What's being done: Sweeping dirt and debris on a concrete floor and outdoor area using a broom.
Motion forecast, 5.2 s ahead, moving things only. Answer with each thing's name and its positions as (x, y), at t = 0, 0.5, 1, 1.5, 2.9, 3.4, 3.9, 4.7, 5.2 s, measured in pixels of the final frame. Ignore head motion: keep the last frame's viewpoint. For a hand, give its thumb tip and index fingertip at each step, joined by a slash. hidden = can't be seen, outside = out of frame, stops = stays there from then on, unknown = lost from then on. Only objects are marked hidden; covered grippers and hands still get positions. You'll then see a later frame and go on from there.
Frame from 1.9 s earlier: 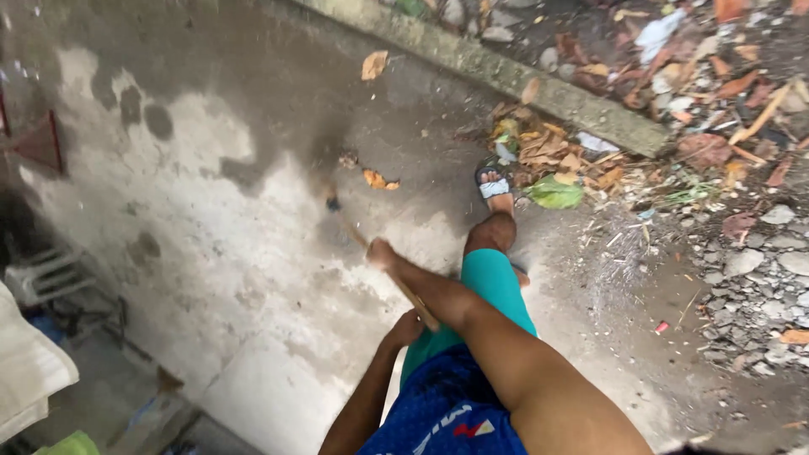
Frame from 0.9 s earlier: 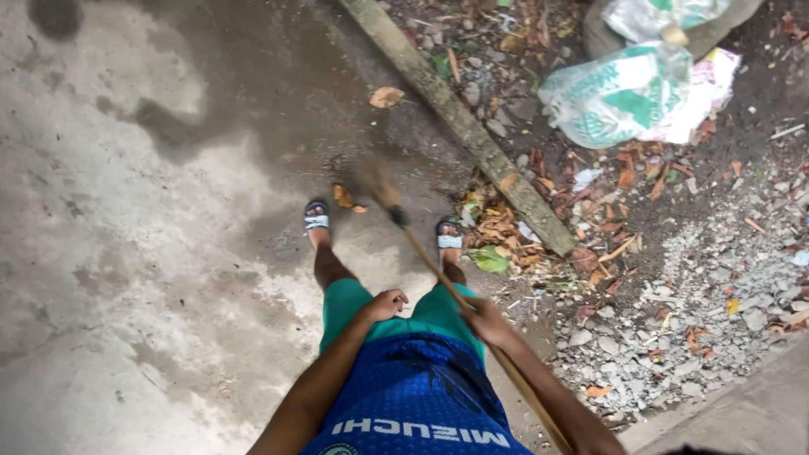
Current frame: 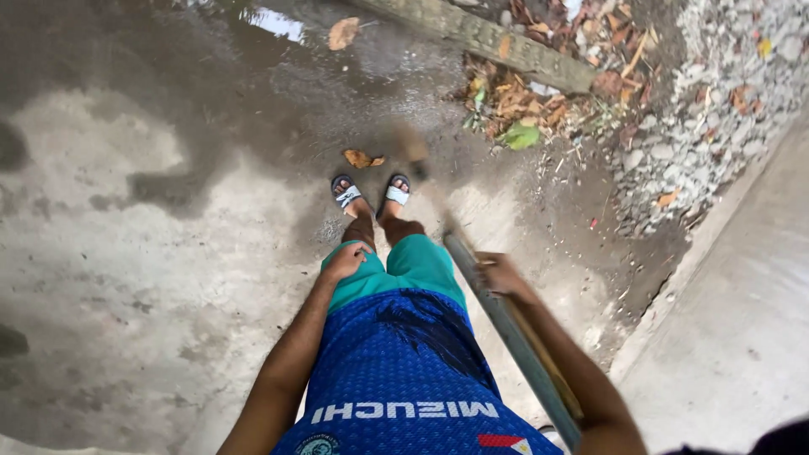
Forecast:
stick broom with wooden handle: (455, 225) (512, 228) (397, 189) (367, 126) (521, 162) (431, 145) (548, 165) (536, 205) (630, 95)
pile of dry leaves: (518, 101) (518, 101) (518, 101) (518, 101) (541, 87) (576, 85) (607, 81) (691, 98) (731, 66)
left hand: (364, 254)/(371, 253) (376, 251)/(382, 249) (383, 200)/(392, 217) (384, 157)/(388, 159) (514, 180)/(510, 191) (445, 175)/(443, 183) (535, 186)/(531, 187) (559, 220)/(561, 222) (671, 101)/(643, 95)
right hand: (478, 265)/(473, 258) (512, 255)/(508, 255) (423, 248)/(419, 230) (371, 173)/(367, 170) (522, 188)/(517, 193) (463, 187)/(460, 194) (549, 190)/(546, 195) (489, 233)/(490, 234) (555, 105)/(561, 109)

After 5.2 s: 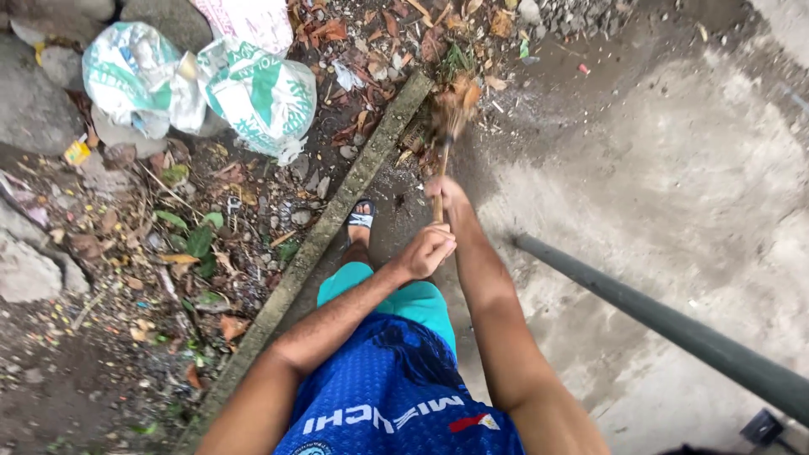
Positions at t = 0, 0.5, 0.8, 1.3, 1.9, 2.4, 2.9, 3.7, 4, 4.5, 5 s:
stick broom with wooden handle: (442, 167) (496, 179) (475, 254) (431, 191) (475, 124) (532, 87) (595, 29) (521, 179) (542, 131) (573, 81) (584, 62)
pile of dry leaves: (449, 107) (454, 80) (454, 80) (454, 80) (477, 37) (522, 19) (516, 32) (516, 32) (516, 32) (500, 27) (498, 15)
large green leaf: (464, 118) (464, 118) (464, 118) (464, 118) (464, 118) (464, 118) (464, 118) (464, 118) (464, 118) (528, 64) (521, 64)
left hand: (455, 242)/(441, 256) (489, 380)/(474, 356) (503, 391)/(476, 379) (472, 218)/(469, 224) (523, 203)/(520, 203) (613, 137)/(604, 148) (710, 159)/(683, 168) (633, 200)/(616, 219) (674, 161)/(658, 183) (699, 109)/(672, 132) (692, 176)/(657, 184)
right hand: (429, 183)/(435, 180) (472, 219)/(474, 221) (462, 279)/(467, 280) (440, 227)/(445, 231) (459, 140)/(467, 143) (502, 103)/(512, 104) (552, 69)/(559, 68) (496, 194)/(503, 195) (528, 152)/(530, 152) (548, 104)/(545, 104) (556, 96)/(554, 100)

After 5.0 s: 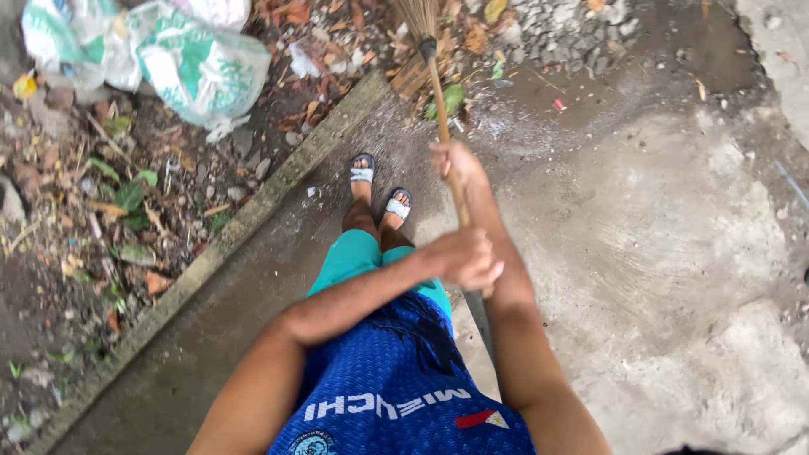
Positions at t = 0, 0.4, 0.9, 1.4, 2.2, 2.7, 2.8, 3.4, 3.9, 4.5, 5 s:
stick broom with wooden handle: (442, 120) (475, 209) (403, 93) (361, 6) (556, 172) (477, 169) (451, 131) (429, 87) (406, 134) (337, 18) (484, 84)
pile of dry leaves: (436, 44) (436, 44) (421, 20) outside (394, 9) (394, 9) (394, 9) (394, 9) (394, 9) outside outside
left hand: (498, 272)/(470, 269) (495, 309)/(471, 305) (390, 124)/(381, 141) (382, 72)/(365, 99) (586, 309)/(558, 283) (480, 199)/(463, 195) (452, 165)/(435, 164) (452, 237)/(429, 227) (421, 161)/(405, 165) (362, 101)/(356, 113) (489, 175)/(474, 179)
right hand: (434, 145)/(435, 148) (466, 210)/(469, 215) (388, 118)/(391, 120) (343, 58)/(346, 61) (526, 197)/(531, 204) (453, 185)/(450, 179) (428, 144)/(426, 143) (424, 130)/(425, 137) (417, 139)/(423, 145) (331, 59)/(334, 63) (468, 119)/(472, 122)

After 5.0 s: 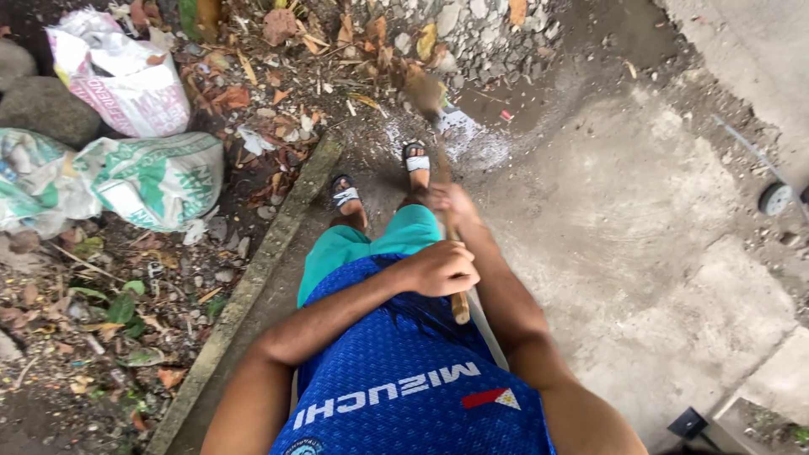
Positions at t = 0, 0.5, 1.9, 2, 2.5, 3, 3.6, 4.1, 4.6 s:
stick broom with wooden handle: (444, 171) (509, 167) (410, 107) (365, 83) (416, 73) (350, 69) (369, 35) (343, 86) outside
pile of dry leaves: (310, 38) (310, 38) (310, 38) (297, 27) (222, 0) stops
left hand: (472, 282)/(459, 284) (519, 228)/(504, 228) (463, 180)/(454, 186) (455, 163)/(450, 167) (490, 161)/(479, 169) (368, 113)/(369, 125) (448, 132)/(428, 151) (370, 102)/(385, 117) (410, 79)/(393, 106)
right hand: (434, 184)/(438, 186) (482, 180)/(481, 176) (387, 139)/(394, 138) (353, 127)/(357, 126) (414, 107)/(419, 111) (348, 94)/(349, 92) (386, 79)/(396, 77) (342, 94)/(352, 89) (293, 44)/(314, 47)

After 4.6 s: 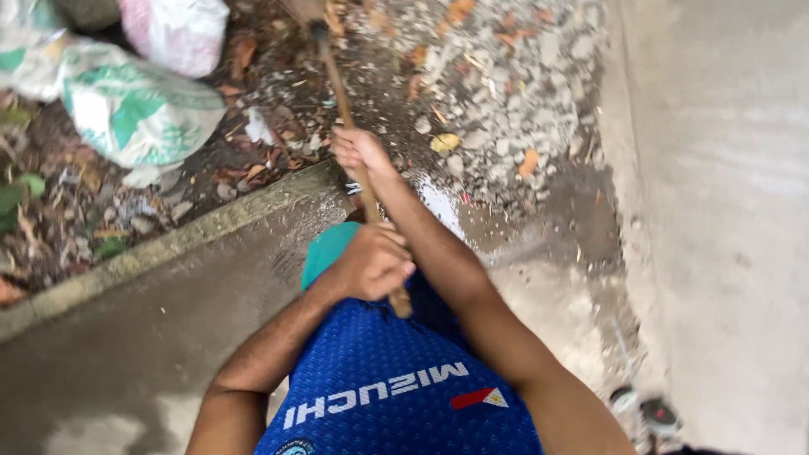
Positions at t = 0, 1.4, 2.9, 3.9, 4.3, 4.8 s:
stick broom with wooden handle: (344, 107) (568, 208) (521, 200) (511, 190) (405, 98) (470, 174)
left hand: (412, 269)/(389, 274) (593, 327)/(563, 321) (555, 273)/(525, 278) (525, 252)/(497, 264) (486, 229)/(450, 240) (487, 230)/(462, 245)
right hand: (340, 130)/(356, 144) (533, 214)/(532, 212) (484, 211)/(482, 209) (485, 201)/(482, 198) (386, 138)/(393, 139) (455, 184)/(452, 184)

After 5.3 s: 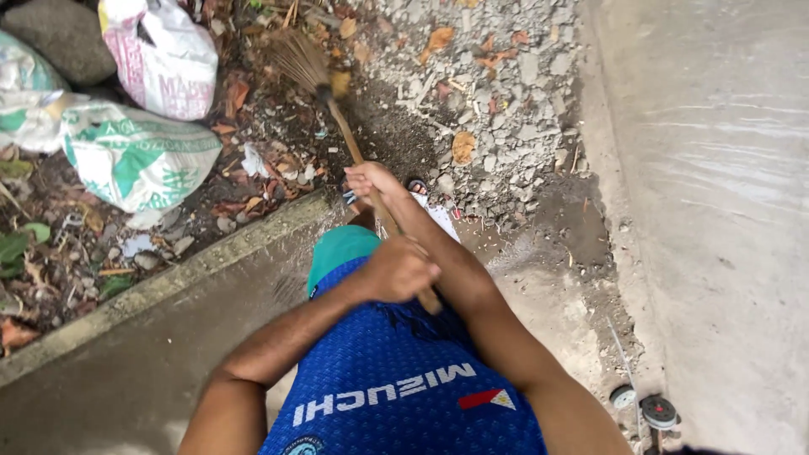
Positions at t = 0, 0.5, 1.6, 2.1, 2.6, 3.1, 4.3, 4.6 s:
stick broom with wooden handle: (354, 149) (513, 209) (548, 163) (449, 98) (583, 112) (418, 26) outside outside
pile of dry leaves: (297, 44) (300, 34) (300, 34) (326, 26) (310, 15) (310, 15) outside outside
yellow leaf: (339, 83) (332, 68) stops
left hand: (434, 267)/(413, 277) (513, 280)/(490, 281) (576, 206)/(549, 222) (538, 177)/(516, 204) (626, 180)/(596, 194) (483, 115)/(463, 138) (518, 28)/(486, 56) (655, 25)/(606, 52)
right hand: (350, 169)/(362, 172) (497, 208)/(498, 209) (507, 174)/(511, 175) (400, 131)/(403, 132) (543, 125)/(544, 125) (389, 78)/(392, 68) (356, 35)/(365, 34) (469, 34)/(473, 40)

